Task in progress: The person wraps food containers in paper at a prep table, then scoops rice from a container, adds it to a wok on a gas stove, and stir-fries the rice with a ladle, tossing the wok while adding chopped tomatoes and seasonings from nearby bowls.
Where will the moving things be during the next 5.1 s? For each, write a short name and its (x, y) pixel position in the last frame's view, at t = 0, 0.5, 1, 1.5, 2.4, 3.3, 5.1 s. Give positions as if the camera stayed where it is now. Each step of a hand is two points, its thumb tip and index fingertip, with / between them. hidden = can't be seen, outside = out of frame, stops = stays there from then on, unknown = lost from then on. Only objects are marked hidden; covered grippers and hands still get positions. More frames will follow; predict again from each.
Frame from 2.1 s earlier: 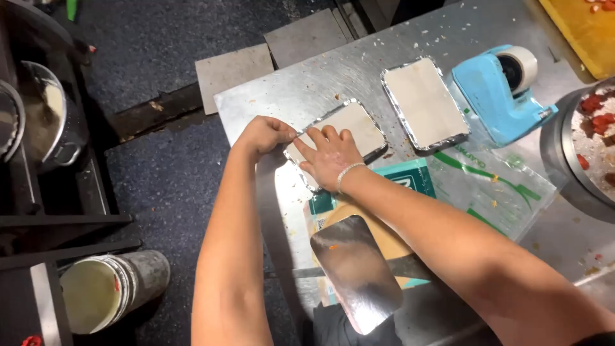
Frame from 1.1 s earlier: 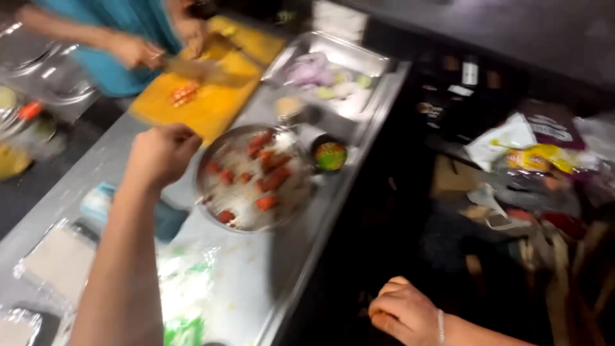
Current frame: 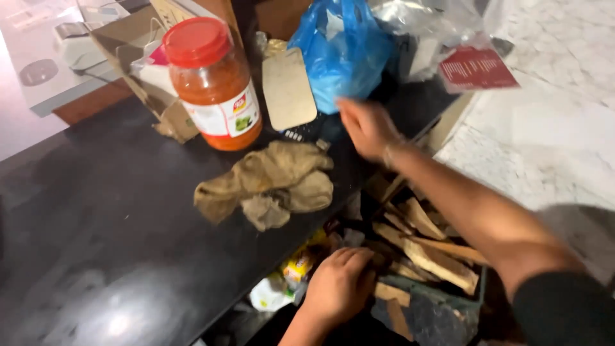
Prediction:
blue plastic bag: (340, 56) (344, 74) (340, 75) (348, 71) (363, 29) (363, 29) (344, 31)
white Eco Leaf Polymers packet: (334, 25) (334, 25) (340, 32) outside (330, 97) (336, 106) (378, 139)
white Green King packet: hidden hidden hidden (343, 26) (343, 26) (343, 26) outside
left hand: (372, 276)/(372, 254) (359, 55)/(355, 47) (339, 92)/(319, 77) (339, 100)/(328, 86) (268, 110)/(297, 89) (279, 106)/(292, 103) (334, 0)/outside
right hand: (343, 115)/(337, 102) (367, 56)/(365, 43) (350, 58)/(346, 43) outside (384, 108)/(366, 113) (418, 112)/(383, 120) (409, 170)/(414, 197)

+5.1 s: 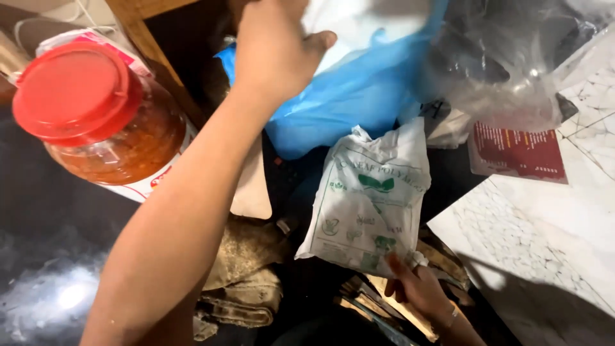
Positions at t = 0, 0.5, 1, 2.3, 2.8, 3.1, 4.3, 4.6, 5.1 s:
blue plastic bag: (336, 101) (300, 87) (258, 71) stops
white Eco Leaf Polymers packet: (367, 202) (361, 199) (363, 208) (363, 208) (363, 208) (363, 208) (385, 198) (392, 203) (375, 205)
white Green King packet: (360, 24) hidden hidden (344, 211) (338, 106) (313, 89) stops
right hand: (393, 255)/(391, 286) (381, 245)/(387, 270) (468, 233)/(423, 211) (416, 191)/(382, 180) (405, 97)/(387, 94) (369, 213)/(376, 198) (392, 230)/(405, 225) (402, 236)/(418, 230) (412, 224)/(435, 222)

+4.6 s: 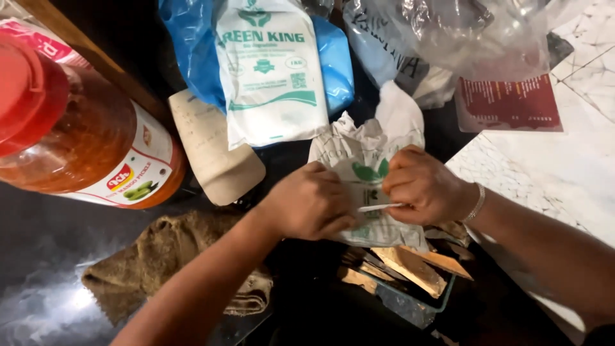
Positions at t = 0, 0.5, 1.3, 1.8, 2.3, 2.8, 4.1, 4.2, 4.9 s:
white Eco Leaf Polymers packet: (370, 183) (354, 186) (350, 184) (348, 180) (338, 179) (368, 255) stops
white Green King packet: (271, 69) (271, 69) (271, 69) (271, 69) (271, 52) (306, 84) (351, 160) stops
left hand: (353, 223)/(343, 214) (299, 210)/(289, 197) (297, 190)/(288, 171) (307, 111)/(298, 104) (260, 27)/(256, 27) (247, 80)/(238, 71) (331, 167)/(328, 152) (329, 163)/(329, 151) (316, 156)/(322, 142)
right hand: (387, 213)/(404, 204) (399, 197)/(423, 193) (361, 181)/(366, 145) (356, 184)/(350, 169) (349, 173)/(352, 155) (354, 121)/(343, 88) (362, 162)/(353, 154) (361, 160)/(352, 154) (340, 168)/(339, 152)

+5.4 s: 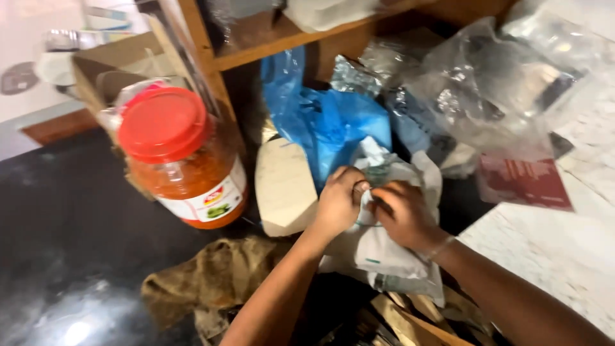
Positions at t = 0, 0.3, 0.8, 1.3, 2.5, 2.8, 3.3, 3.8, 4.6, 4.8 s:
white Green King packet: (386, 211) (385, 220) (388, 221) (384, 219) (385, 215) (389, 213) (389, 208) (412, 177) hidden hidden
folded stack of white carry bags: hidden hidden hidden (386, 230) (395, 245) (403, 241) (381, 230) (358, 218) (272, 291) (194, 340)
left hand: (364, 184)/(363, 183) (372, 180)/(360, 189) (380, 246)/(371, 236) (328, 256)/(330, 232) (354, 264)/(410, 243) (387, 271)/(421, 228) (366, 211)/(372, 207) (318, 200)/(334, 189) outside/(173, 277) outside
right hand: (371, 206)/(374, 194) (375, 226)/(378, 213) (395, 248)/(416, 234) (418, 263)/(428, 230) (441, 276)/(444, 274) (436, 262)/(449, 267) (435, 263)/(446, 256) (442, 187)/(445, 186) (243, 272)/(198, 264) (205, 327)/(180, 295)

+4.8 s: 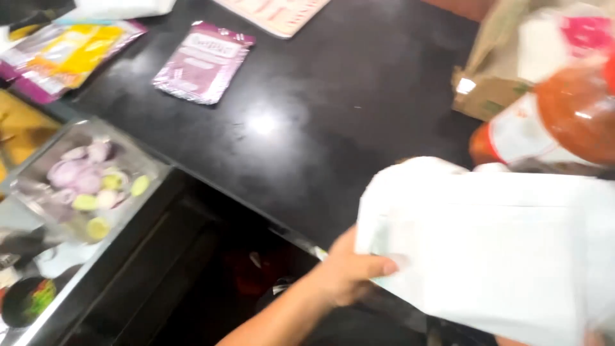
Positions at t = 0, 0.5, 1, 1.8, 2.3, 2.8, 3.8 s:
folded stack of white carry bags: (480, 250) (330, 140) (325, 136) (324, 137) (317, 138) (295, 153) hidden
single white carry bag: hidden hidden hidden hidden (298, 205) (261, 226) outside
left hand: (384, 265)/(410, 220) (283, 143)/(287, 121) (287, 125)/(285, 114) (280, 122)/(284, 115) (283, 187)/(273, 167) (238, 241)/(237, 238) outside
right hand: (508, 255)/(478, 206) (385, 179)/(391, 181) (350, 148)/(357, 142) (359, 145)/(364, 143) (312, 192)/(320, 173) (283, 185)/(280, 156) outside

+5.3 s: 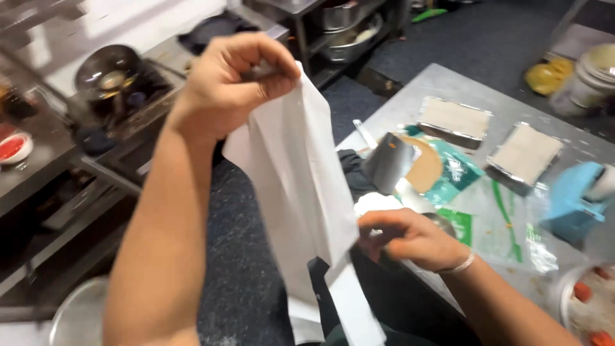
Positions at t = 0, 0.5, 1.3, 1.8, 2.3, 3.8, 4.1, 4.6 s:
foil food container with paper lid: (525, 157) (525, 157) (525, 157) (525, 157) (525, 157) (525, 157) (522, 148) (535, 138)
single white carry bag: (300, 187) (365, 179) (328, 232) (294, 254) (300, 208) (517, 186) (524, 157) (527, 158)
left hand: (294, 88)/(296, 77) (354, 134)/(344, 107) (306, 242)/(290, 234) (272, 234)/(277, 230) (293, 258)/(290, 250) (493, 154)/(500, 152) (486, 139)/(495, 140) (506, 140)/(512, 139)
right hand: (380, 245)/(363, 246) (393, 251)/(388, 250) (332, 204)/(334, 217) (318, 264)/(315, 254) (354, 212)/(341, 200) (532, 173)/(551, 182) (518, 149)/(522, 155) (525, 138)/(531, 138)

